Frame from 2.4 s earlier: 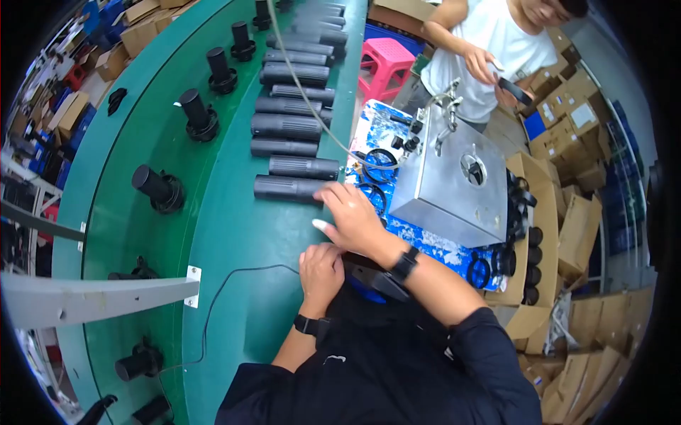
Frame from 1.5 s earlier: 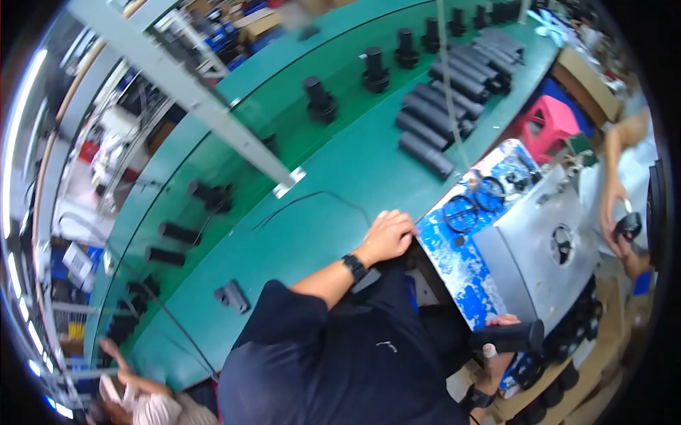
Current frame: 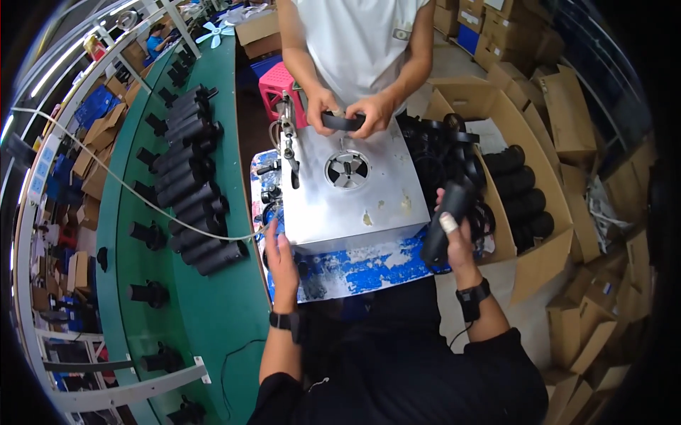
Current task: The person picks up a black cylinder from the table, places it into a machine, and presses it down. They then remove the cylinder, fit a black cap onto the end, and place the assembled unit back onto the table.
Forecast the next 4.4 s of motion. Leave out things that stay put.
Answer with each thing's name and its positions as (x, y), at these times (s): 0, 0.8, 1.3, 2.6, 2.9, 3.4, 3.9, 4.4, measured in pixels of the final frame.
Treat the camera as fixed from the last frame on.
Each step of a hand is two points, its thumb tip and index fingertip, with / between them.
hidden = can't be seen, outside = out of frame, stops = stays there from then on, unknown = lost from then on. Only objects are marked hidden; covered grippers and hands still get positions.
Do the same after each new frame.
black cylinder: (447, 223) (438, 229) (443, 240) (369, 285) (388, 246) (354, 139) (345, 149) (343, 151)
left hand: (279, 242)/(275, 228) (286, 257)/(275, 238) (289, 306)/(292, 304) (264, 296)/(267, 293) (265, 295)/(268, 293) unknown
right hand: (439, 217)/(438, 201) (430, 229)/(430, 210) (449, 259)/(423, 231) (369, 311)/(367, 273) (381, 266)/(385, 228) (342, 148)/(358, 128) (335, 158)/(355, 130) (338, 171)/(344, 132)

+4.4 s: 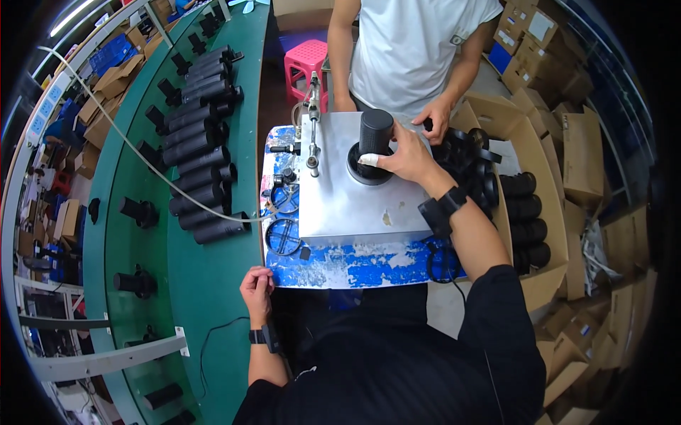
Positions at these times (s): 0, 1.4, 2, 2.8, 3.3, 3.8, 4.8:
black cylinder: (373, 142) (371, 150) (371, 145) (375, 147) (369, 148) (374, 147) (423, 105)
left hand: (264, 273)/(268, 273) (265, 274)/(267, 273) (263, 272)/(266, 271) (272, 260)/(278, 260) (270, 149)/(269, 143) (279, 155)/(276, 148) (270, 245)/(262, 224)
right hand: (365, 161)/(378, 123) (360, 145)/(363, 129) (364, 153)/(371, 123) (367, 163)/(379, 138) (362, 164)/(374, 139) (365, 162)/(379, 137) (407, 128)/(412, 99)

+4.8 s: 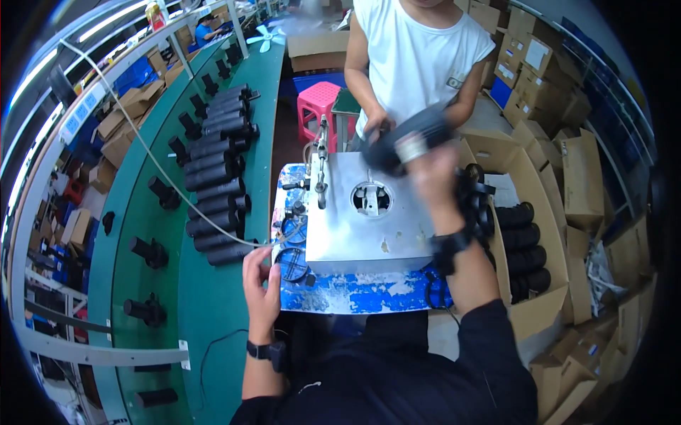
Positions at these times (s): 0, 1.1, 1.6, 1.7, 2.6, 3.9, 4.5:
black cylinder: (410, 140) (207, 299) (156, 268) (161, 222) stops
black cylinder: (152, 368) (152, 368) (152, 368) (152, 368) (173, 296) (372, 178) (374, 181)
left hand: (277, 265)/(271, 246) (212, 296)/(180, 280) (151, 260)/(136, 258) (139, 268)/(124, 265) (164, 287)/(154, 288) (286, 300)/(286, 297) (287, 205)/(288, 202)
right hand: (394, 160)/(400, 136) (323, 305)/(311, 287) (341, 295)/(338, 294) (342, 295)/(339, 293) (320, 307)/(310, 294) (365, 192)/(379, 165) (368, 196)/(374, 165)

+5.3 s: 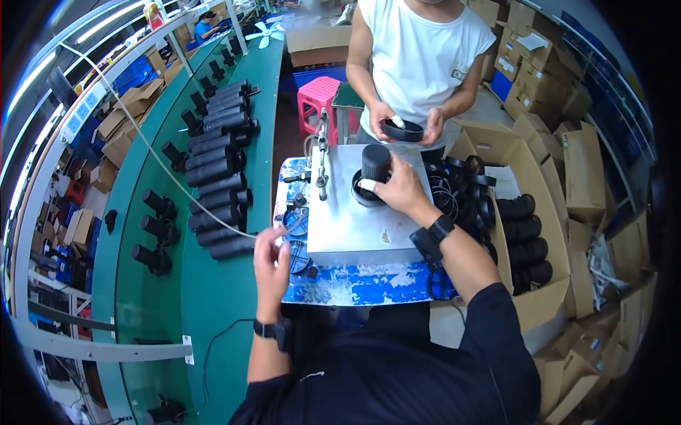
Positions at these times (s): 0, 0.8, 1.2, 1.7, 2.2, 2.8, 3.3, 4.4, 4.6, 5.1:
black cylinder: (373, 171) (170, 293) (135, 311) (140, 285) stops
black cylinder: (159, 386) (159, 386) (147, 360) (135, 323) (307, 276) (390, 286) (372, 287) (368, 174) (367, 170) (369, 175)
left hand: (282, 245)/(276, 229) (206, 292)/(176, 283) (139, 300)/(121, 295) (142, 320)/(132, 312) (307, 279)/(295, 237) (265, 303)/(269, 301) (261, 303)/(264, 301) (262, 304)/(266, 303) (263, 304)/(266, 302) (275, 266)/(277, 263)
right hand: (369, 177)/(381, 154) (326, 297)/(319, 283) (348, 287)/(344, 284) (346, 290)/(344, 287) (306, 292)/(305, 253) (380, 296)/(394, 264) (363, 303)/(373, 270) (357, 182)/(382, 157) (360, 182)/(376, 153) (362, 188)/(374, 159)

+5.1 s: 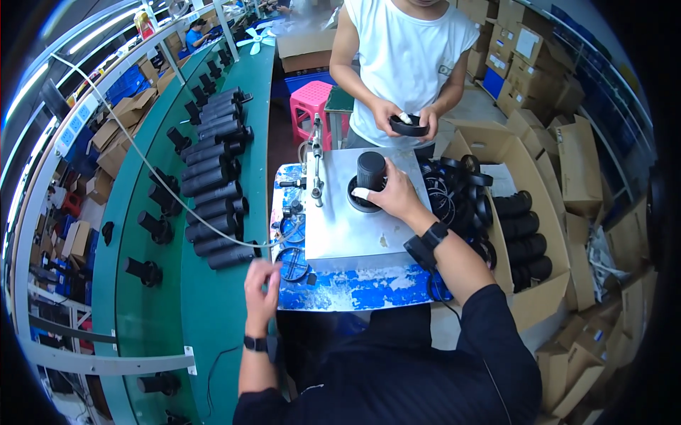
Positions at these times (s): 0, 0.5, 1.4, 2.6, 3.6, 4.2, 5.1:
black cylinder: (369, 178) (363, 178) (277, 325) (146, 295) (147, 226) stops
black cylinder: (231, 256) (231, 256) (231, 256) (231, 256) (242, 276) (389, 164) (369, 178)
left hand: (277, 270)/(279, 268) (286, 185)/(282, 181) (300, 349)/(289, 345) (158, 290)/(135, 286) (243, 295)/(234, 269) (295, 309)/(290, 288) (294, 280)/(294, 266)
right hand: (362, 191)/(374, 162) (360, 192)/(369, 167) (290, 333)/(280, 322) (355, 295)/(350, 293) (353, 304)/(347, 292) (374, 177)/(387, 154) (362, 195)/(370, 161)

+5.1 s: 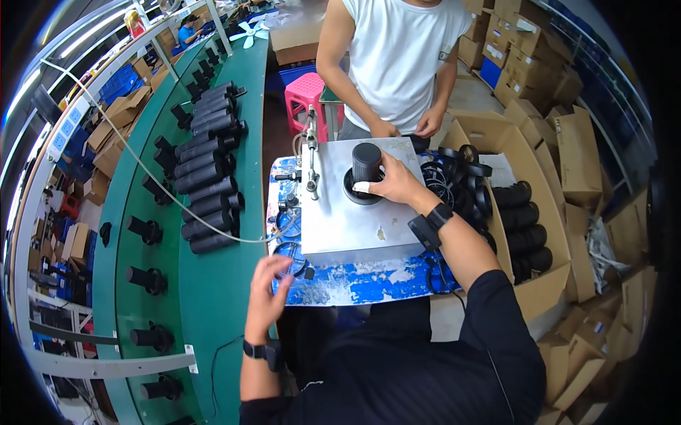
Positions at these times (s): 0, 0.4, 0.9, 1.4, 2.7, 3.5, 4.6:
black cylinder: (366, 170) (361, 171) (381, 144) (247, 296) (149, 276) stops
black cylinder: (209, 224) (209, 224) (209, 224) (209, 224) (193, 250) (381, 287) (378, 158)
left hand: (291, 277)/(291, 262) (277, 181)/(271, 169) (284, 253)/(278, 235) (257, 304)/(223, 284) (200, 264)/(181, 256) (296, 300)/(296, 287) (267, 303)/(265, 293)
right hand: (359, 188)/(366, 153) (353, 184)/(364, 156) (370, 152)/(380, 128) (289, 314)/(276, 285) (340, 288)/(339, 286) (381, 294)/(376, 274) (366, 167)/(385, 146)

